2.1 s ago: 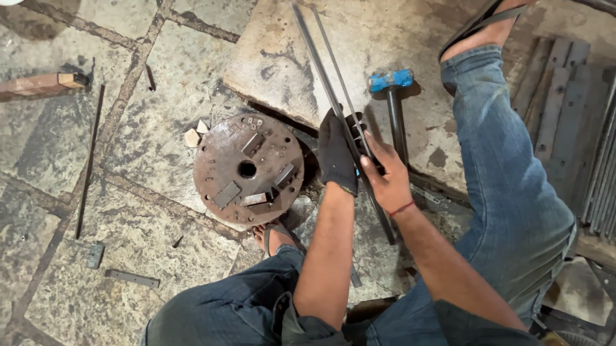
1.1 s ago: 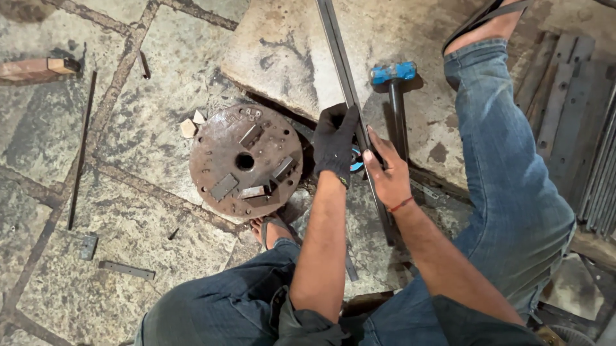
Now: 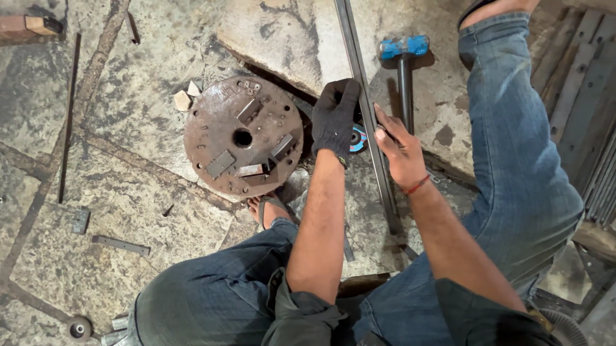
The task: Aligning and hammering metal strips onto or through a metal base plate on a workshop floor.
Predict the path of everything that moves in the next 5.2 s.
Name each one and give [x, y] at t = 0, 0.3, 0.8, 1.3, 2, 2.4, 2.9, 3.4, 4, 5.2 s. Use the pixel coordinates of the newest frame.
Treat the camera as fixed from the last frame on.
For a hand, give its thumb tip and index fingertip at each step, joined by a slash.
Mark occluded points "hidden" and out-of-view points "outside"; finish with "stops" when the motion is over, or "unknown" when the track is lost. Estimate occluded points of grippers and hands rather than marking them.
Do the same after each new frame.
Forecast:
flat metal strip with holes: [364, 67] [365, 67] [365, 68] [365, 68] [365, 74] [365, 80] [353, 98] [376, 71] [370, 80] [372, 61]
long narrow steel bar: [366, 108] [366, 109] [363, 108] [364, 109] [362, 113] [360, 120] [348, 127] [351, 165] [346, 162] [346, 162]
blue-headed hammer: [406, 85] [406, 85] [406, 85] [406, 85] [406, 85] [406, 85] [406, 85] [406, 85] [414, 80] [387, 102]
left hand: [354, 84]/[355, 87] [355, 84]/[356, 86] [356, 85]/[358, 88] [356, 86]/[358, 89] [358, 91]/[358, 93] [357, 91]/[357, 95] [347, 119]/[346, 125] [349, 169]/[344, 172] [378, 137]/[373, 143] [370, 119]/[369, 132]
right hand: [378, 133]/[377, 110] [378, 133]/[377, 109] [378, 135]/[378, 110] [379, 136]/[379, 111] [381, 140]/[379, 117] [380, 139]/[378, 116] [369, 145]/[370, 126] [372, 117]/[382, 99] [411, 125]/[429, 120] [391, 143]/[397, 158]

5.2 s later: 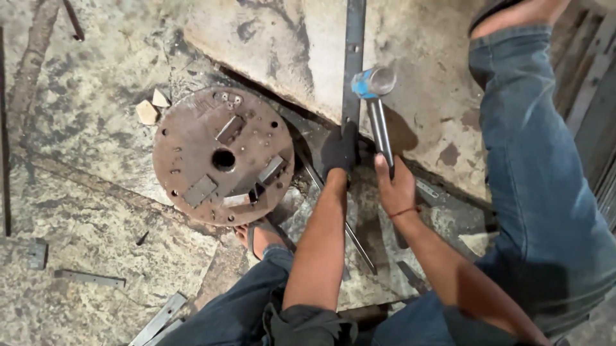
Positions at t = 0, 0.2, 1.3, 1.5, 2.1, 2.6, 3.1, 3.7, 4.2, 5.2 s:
flat metal strip with holes: [353, 53] [352, 55] [350, 81] [347, 83] [347, 45] [351, 39] [354, 35] [349, 70] [353, 98] [341, 88]
blue-headed hammer: [379, 125] [368, 115] [370, 55] [367, 38] [377, 84] [377, 111] [370, 123] [377, 84] [376, 53] [396, 61]
left hand: [351, 125]/[350, 136] [350, 129]/[349, 140] [348, 156]/[346, 168] [346, 157]/[345, 171] [339, 120]/[338, 133] [343, 116]/[336, 132] [342, 116]/[337, 130] [345, 153]/[344, 163] [352, 178]/[353, 179] [346, 172]/[346, 184]
right hand: [377, 158]/[382, 169] [370, 150]/[379, 157] [369, 74]/[373, 98] [367, 68]/[372, 92] [381, 120]/[382, 141] [379, 143]/[382, 156] [371, 150]/[376, 166] [375, 120]/[376, 139] [372, 73]/[373, 100] [389, 90]/[404, 76]

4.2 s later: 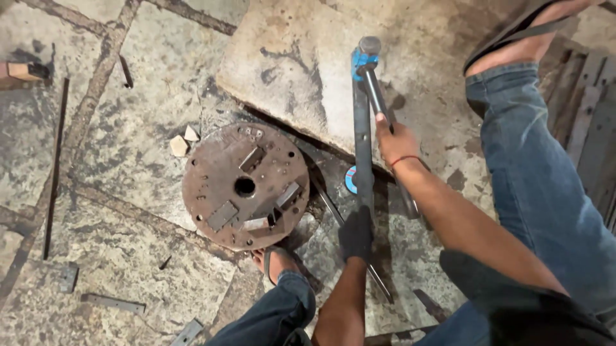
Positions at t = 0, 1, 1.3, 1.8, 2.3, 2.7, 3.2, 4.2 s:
flat metal strip with holes: [363, 137] [350, 128] [356, 132] [363, 137] [363, 125] [368, 108] stops
long narrow steel bar: [350, 237] [350, 237] [350, 237] [350, 237] [335, 213] [338, 169] [367, 146] [372, 161]
blue-headed hammer: [377, 99] [400, 110] [402, 118] [398, 130] stops
left hand: [364, 210]/[365, 211] [356, 203]/[357, 215] [368, 207]/[359, 213] [341, 195]/[323, 202] [336, 207]/[325, 208] [333, 153]/[328, 151] [357, 137]/[349, 133] [360, 141]/[360, 139]
right hand: [378, 116]/[380, 139] [395, 130]/[407, 118] [375, 142]/[395, 125] [360, 143]/[367, 144] [364, 150]/[363, 144] [371, 148]/[367, 144] [373, 159]/[370, 156] [377, 159]/[369, 151]

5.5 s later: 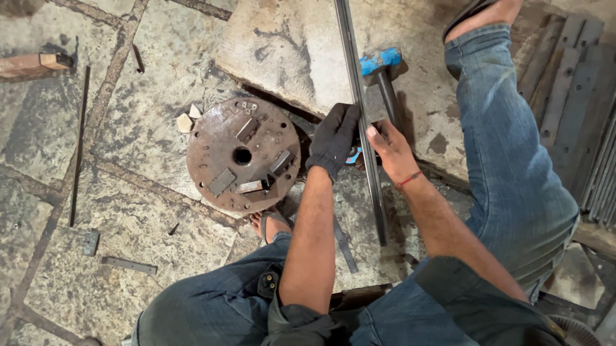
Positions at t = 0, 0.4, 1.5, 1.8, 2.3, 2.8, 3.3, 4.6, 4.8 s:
flat metal strip with holes: [371, 96] [371, 97] [365, 137] [358, 127] [352, 95] [353, 89] [354, 93] [360, 110] [357, 108]
long narrow steel bar: [362, 117] [362, 119] [340, 187] [353, 196] stops
blue-headed hammer: [389, 98] [389, 98] [389, 98] [389, 98] [395, 85] [352, 34] [353, 64] [362, 49] [360, 45]
left hand: [355, 108]/[357, 115] [355, 110]/[355, 115] [345, 189]/[339, 194] [347, 168]/[354, 178] [351, 138]/[362, 152] [352, 130]/[361, 145] [352, 132]/[362, 149] [357, 150]/[367, 171] [355, 151]/[367, 168]
right hand: [370, 129]/[368, 134] [370, 130]/[366, 135] [357, 143]/[375, 137] [353, 136]/[368, 128] [399, 125]/[417, 118] [369, 82]/[377, 95] [372, 104]/[380, 120] [373, 82]/[376, 107] [373, 76]/[376, 101]

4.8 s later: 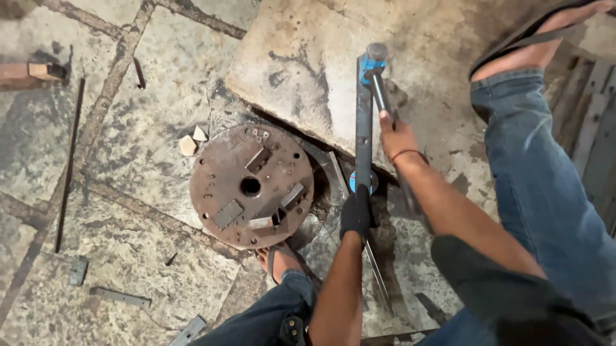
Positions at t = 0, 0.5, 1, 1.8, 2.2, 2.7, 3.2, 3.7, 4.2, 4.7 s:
flat metal strip with holes: [364, 140] [356, 129] [374, 126] [395, 115] [401, 112] [397, 112] [397, 114] [359, 119] [364, 128] [368, 141]
blue-headed hammer: [381, 98] [413, 147] [445, 172] [445, 172] [445, 172] [445, 172] [445, 172] [415, 149] [415, 144] [385, 110]
left hand: [361, 186]/[371, 202] [358, 177]/[369, 187] [384, 152]/[384, 140] [415, 146]/[392, 131] [399, 150]/[394, 127] [403, 155]/[404, 126] [401, 158]/[404, 132] [361, 174]/[374, 180] [365, 187]/[373, 201] [367, 188]/[375, 204]
right hand: [382, 111]/[384, 134] [407, 165]/[421, 163] [404, 167]/[395, 164] [410, 164]/[396, 158] [413, 174]/[416, 157] [412, 175]/[418, 154] [410, 176]/[416, 156] [399, 168]/[420, 160] [401, 169]/[409, 173] [378, 131]/[376, 145]

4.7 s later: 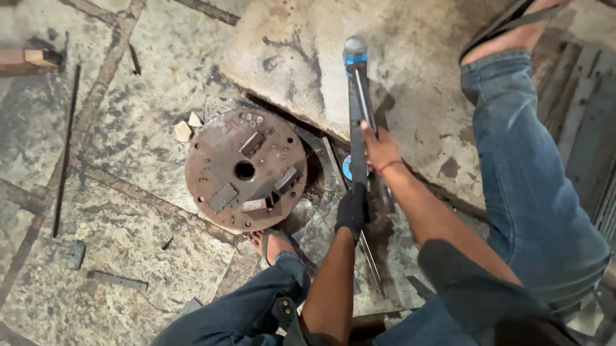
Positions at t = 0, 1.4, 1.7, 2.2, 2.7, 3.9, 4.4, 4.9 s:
flat metal strip with holes: [357, 135] [362, 81] [364, 85] [361, 87] [347, 103] [354, 79] [364, 78] [363, 75]
blue-headed hammer: [365, 99] [398, 120] [398, 120] [398, 120] [400, 131] [405, 120] [406, 120] [409, 123]
left hand: [358, 182]/[367, 197] [356, 102]/[380, 104] [358, 106]/[382, 110] [360, 112]/[381, 115] [343, 156]/[352, 164] [354, 127]/[372, 137] [365, 107]/[386, 114] [364, 107]/[384, 114]
right hand: [364, 123]/[364, 137] [383, 163]/[392, 150] [390, 151]/[387, 159] [380, 154]/[382, 164] [391, 150]/[394, 160] [388, 143]/[380, 152] [392, 150]/[385, 162] [394, 151]/[388, 165]

